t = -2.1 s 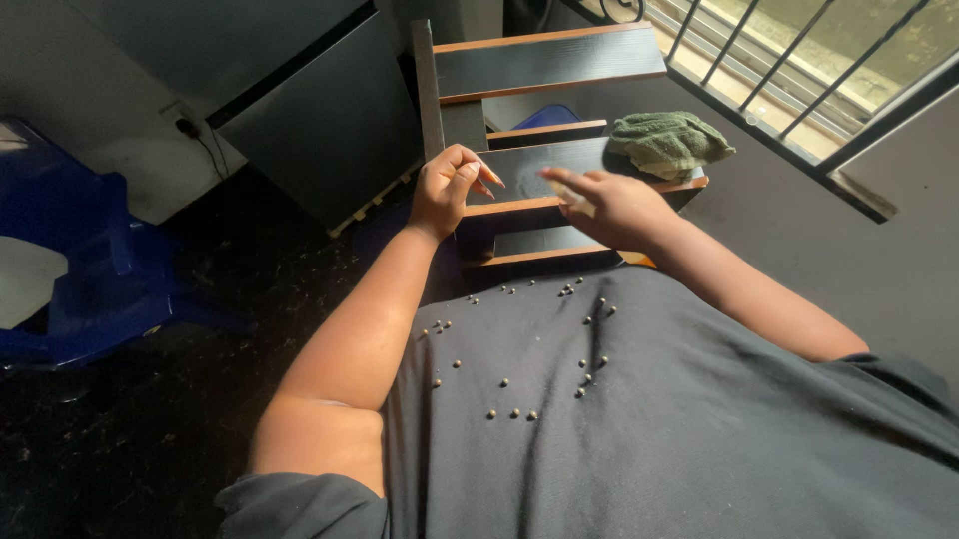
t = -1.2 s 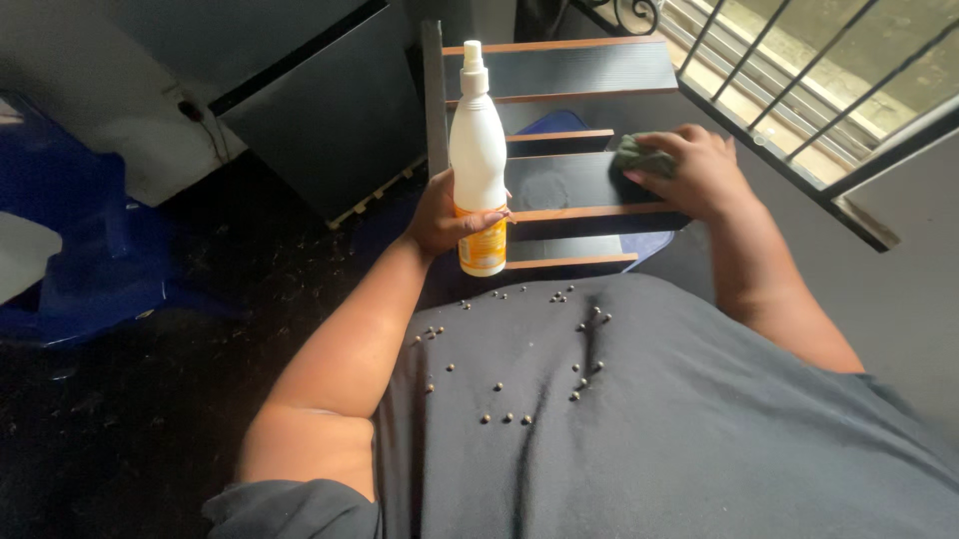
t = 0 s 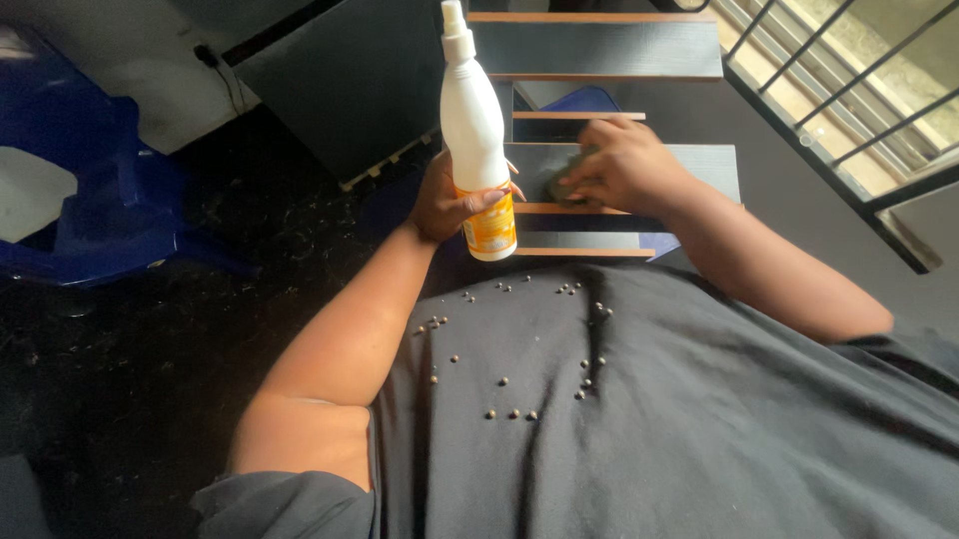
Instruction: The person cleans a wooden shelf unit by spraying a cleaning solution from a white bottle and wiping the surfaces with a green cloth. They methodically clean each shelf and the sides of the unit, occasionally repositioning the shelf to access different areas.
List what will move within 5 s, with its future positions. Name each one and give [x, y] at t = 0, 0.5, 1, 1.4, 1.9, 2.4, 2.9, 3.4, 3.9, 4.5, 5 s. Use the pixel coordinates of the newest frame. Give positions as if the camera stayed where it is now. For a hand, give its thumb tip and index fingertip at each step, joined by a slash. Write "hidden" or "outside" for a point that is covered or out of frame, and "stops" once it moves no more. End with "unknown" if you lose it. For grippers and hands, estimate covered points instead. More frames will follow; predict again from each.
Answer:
white spray bottle with orange label: [477, 144] [479, 150] [469, 146] [473, 141] [453, 148] [459, 147] [467, 147] [469, 150] [462, 150] [443, 142] [431, 133]
green cloth: [569, 180] [592, 188] [547, 139] [548, 183] [575, 162] [601, 140] [659, 164] [569, 182] [690, 150] [537, 141] [582, 131]
left hand: [501, 196]/[506, 167] [499, 203]/[503, 169] [490, 197]/[497, 167] [491, 197]/[502, 167] [475, 190]/[485, 157] [479, 195]/[490, 169] [489, 192]/[497, 163] [493, 194]/[496, 169] [489, 194]/[493, 168] [458, 184]/[471, 155] [446, 165]/[465, 145]
right hand: [575, 200]/[566, 183] [602, 206]/[592, 196] [550, 152]/[556, 142] [558, 209]/[549, 190] [508, 198]/[507, 190] [589, 162]/[593, 148] [650, 183]/[667, 162] [575, 209]/[568, 188] [680, 164]/[691, 144] [541, 166]/[536, 142] [507, 226]/[492, 206]

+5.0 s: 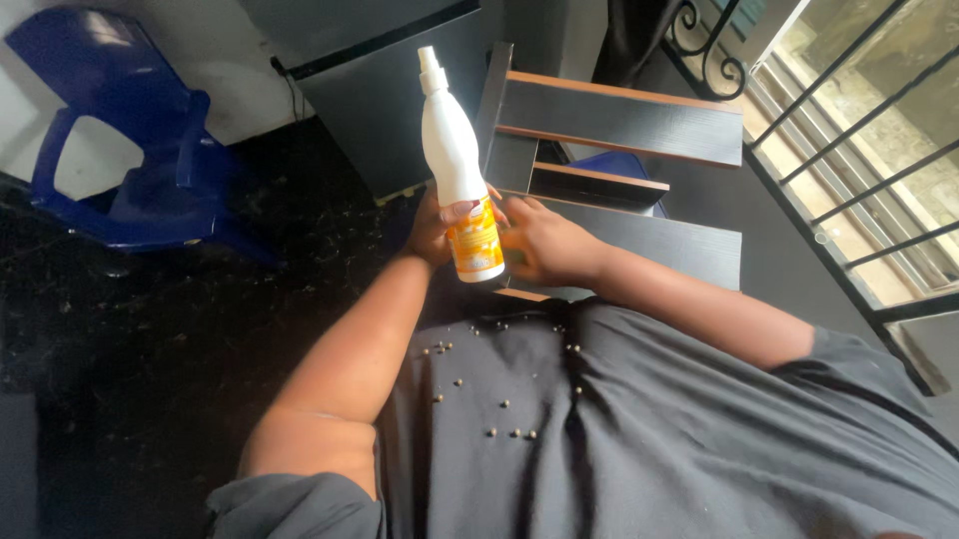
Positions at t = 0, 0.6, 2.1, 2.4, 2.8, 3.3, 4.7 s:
white spray bottle with orange label: [458, 175] [399, 212] [350, 292] [344, 297] [340, 314] [349, 300] [445, 237]
green cloth: [597, 191] [651, 189] [448, 217] [470, 125] [494, 59] [465, 173] [513, 182]
left hand: [467, 206]/[488, 190] [436, 257]/[441, 221] [391, 334]/[381, 288] [387, 340]/[383, 299] [383, 352]/[373, 308] [393, 339]/[379, 295] [468, 280]/[480, 226]
right hand: [515, 267]/[504, 247] [647, 215]/[636, 187] [466, 242]/[441, 223] [484, 148]/[464, 133] [502, 72]/[510, 53] [478, 201]/[482, 193] [520, 214]/[506, 188]

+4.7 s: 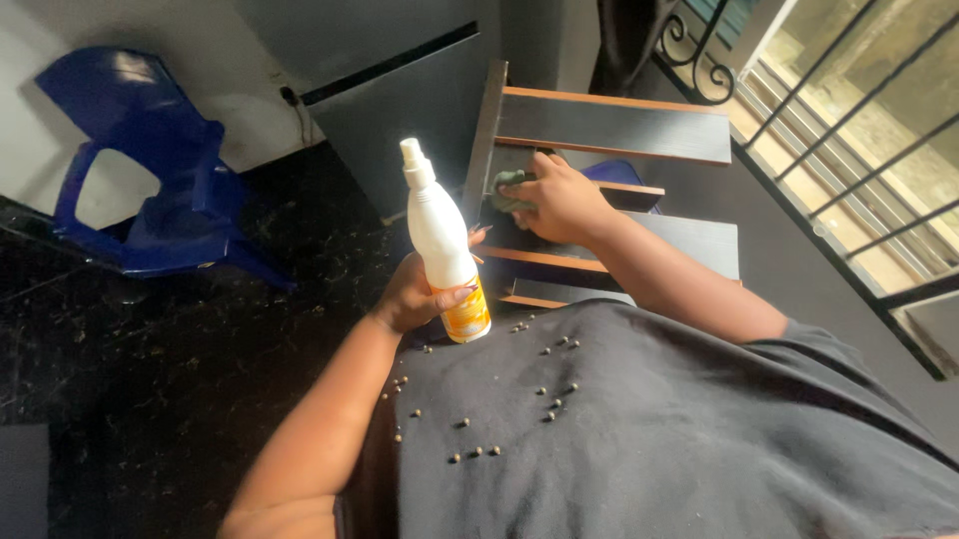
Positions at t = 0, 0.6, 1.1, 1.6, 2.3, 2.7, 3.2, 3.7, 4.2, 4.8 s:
white spray bottle with orange label: [444, 250] [459, 247] [464, 242] [473, 245] [470, 238] [469, 236] [468, 237] [475, 250] [469, 245] [465, 248]
green cloth: [511, 192] [666, 218] [544, 233] [697, 254] [750, 325] [733, 324] [753, 267] [544, 229] [576, 214] [613, 197]
left hand: [468, 293]/[479, 237] [473, 291]/[490, 237] [480, 285]/[497, 226] [485, 292]/[504, 226] [486, 286]/[501, 225] [485, 285]/[499, 225] [484, 286]/[500, 223] [479, 299]/[499, 262] [471, 293]/[493, 265] [470, 299]/[490, 267]
right hand: [519, 224]/[505, 198] [668, 236]/[671, 208] [555, 265]/[542, 237] [702, 273]/[700, 250] [754, 255]/[743, 306] [728, 264]/[725, 294] [736, 265]/[756, 232] [547, 261]/[541, 233] [505, 232]/[513, 230] [610, 197]/[612, 182]

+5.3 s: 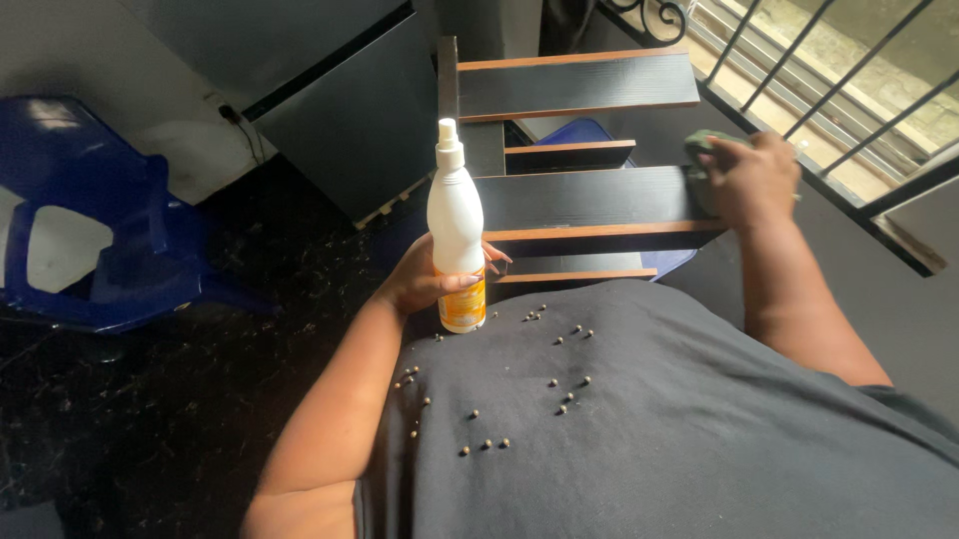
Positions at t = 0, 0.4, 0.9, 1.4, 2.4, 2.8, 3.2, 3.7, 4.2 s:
green cloth: [704, 168] [657, 145] [542, 206] [469, 136] [502, 131] [642, 119] [734, 129] [753, 90] [553, 211]
left hand: [473, 283]/[486, 258] [461, 282]/[480, 252] [467, 275]/[482, 252] [462, 269]/[472, 246] stops
right hand: [705, 160]/[714, 144] [647, 145]/[650, 119] [491, 192]/[494, 178] [476, 151]/[473, 149] [515, 143]/[504, 134] [654, 114]/[642, 86] [776, 87]/[788, 68] [879, 44]/[896, 24] [523, 211]/[510, 174]

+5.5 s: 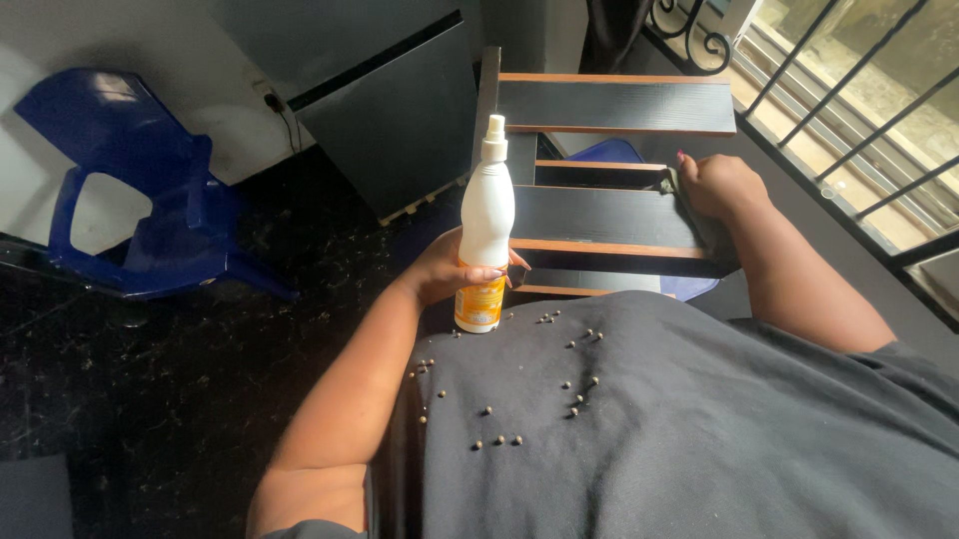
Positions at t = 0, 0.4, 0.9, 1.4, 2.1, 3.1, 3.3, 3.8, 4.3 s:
white spray bottle with orange label: [485, 234] [480, 231] [472, 232] [479, 230] [440, 235] [472, 281] [444, 252] [444, 136] [470, 118]
green cloth: [689, 207] [654, 173] [605, 174] [687, 169] [766, 238] [746, 296] [755, 270] [804, 222] [808, 239]
dark wooden shelf unit with orange edges: [602, 181] [602, 181] [602, 181] [602, 181] [602, 181] [605, 187] [604, 172] [607, 224] [612, 225]
left hand: [495, 278]/[508, 257] [489, 273]/[510, 251] [484, 275]/[500, 255] [493, 272]/[507, 253] [468, 282]/[484, 231] [473, 323]/[487, 287] [460, 297]/[471, 255] [449, 188]/[480, 164] [477, 161]/[510, 135]
right hand: [680, 155]/[693, 180] [657, 129]/[667, 125] [596, 201]/[596, 178] [690, 188]/[702, 163] [830, 213]/[790, 210] [736, 258]/[736, 265] [755, 216]/[747, 232] [826, 120]/[814, 160] [825, 146]/[804, 173]

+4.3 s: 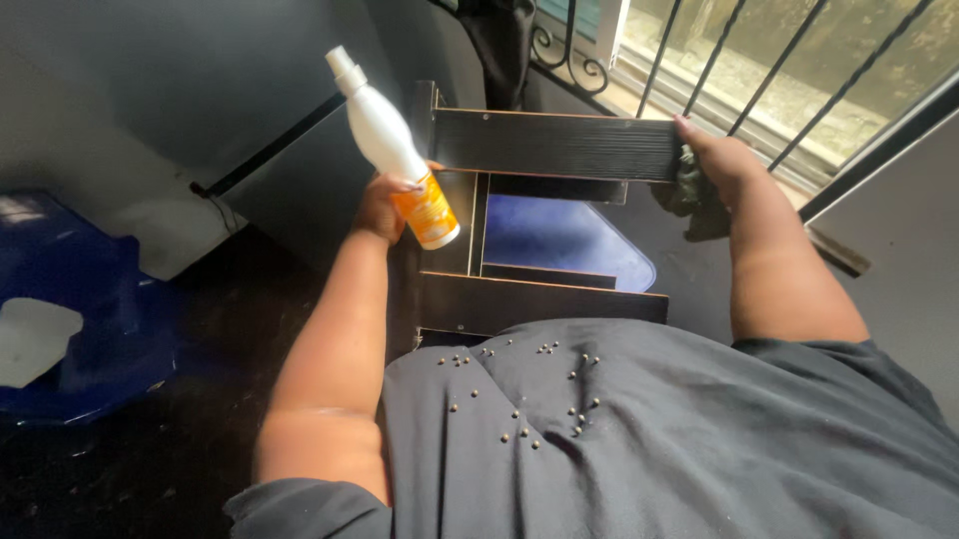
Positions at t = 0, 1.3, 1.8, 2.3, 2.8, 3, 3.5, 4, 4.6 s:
white spray bottle with orange label: [394, 154] [410, 174] [405, 204] [401, 202] [407, 211] [407, 213] [418, 209] [417, 209] [403, 211]
green cloth: [695, 195] [652, 112] [511, 102] [453, 125] [442, 179] [435, 169] [444, 150] [560, 173] [641, 140]
dark wooden shelf unit with orange edges: [542, 225] [531, 194] [523, 182] stops
left hand: [408, 187]/[432, 163] [433, 197]/[442, 173] [437, 220]/[410, 168] [431, 224]/[427, 190] [428, 235]/[435, 204] [429, 239]/[437, 209] [439, 235]/[448, 207] [436, 231]/[442, 203] [430, 234]/[436, 200]
right hand: [679, 118]/[676, 145] [637, 75]/[669, 71] [475, 126]/[473, 104] [424, 155]/[415, 144] [459, 217]/[438, 200] [447, 213]/[433, 194] [460, 195]/[438, 169] [586, 143]/[571, 135] [653, 83]/[652, 86]

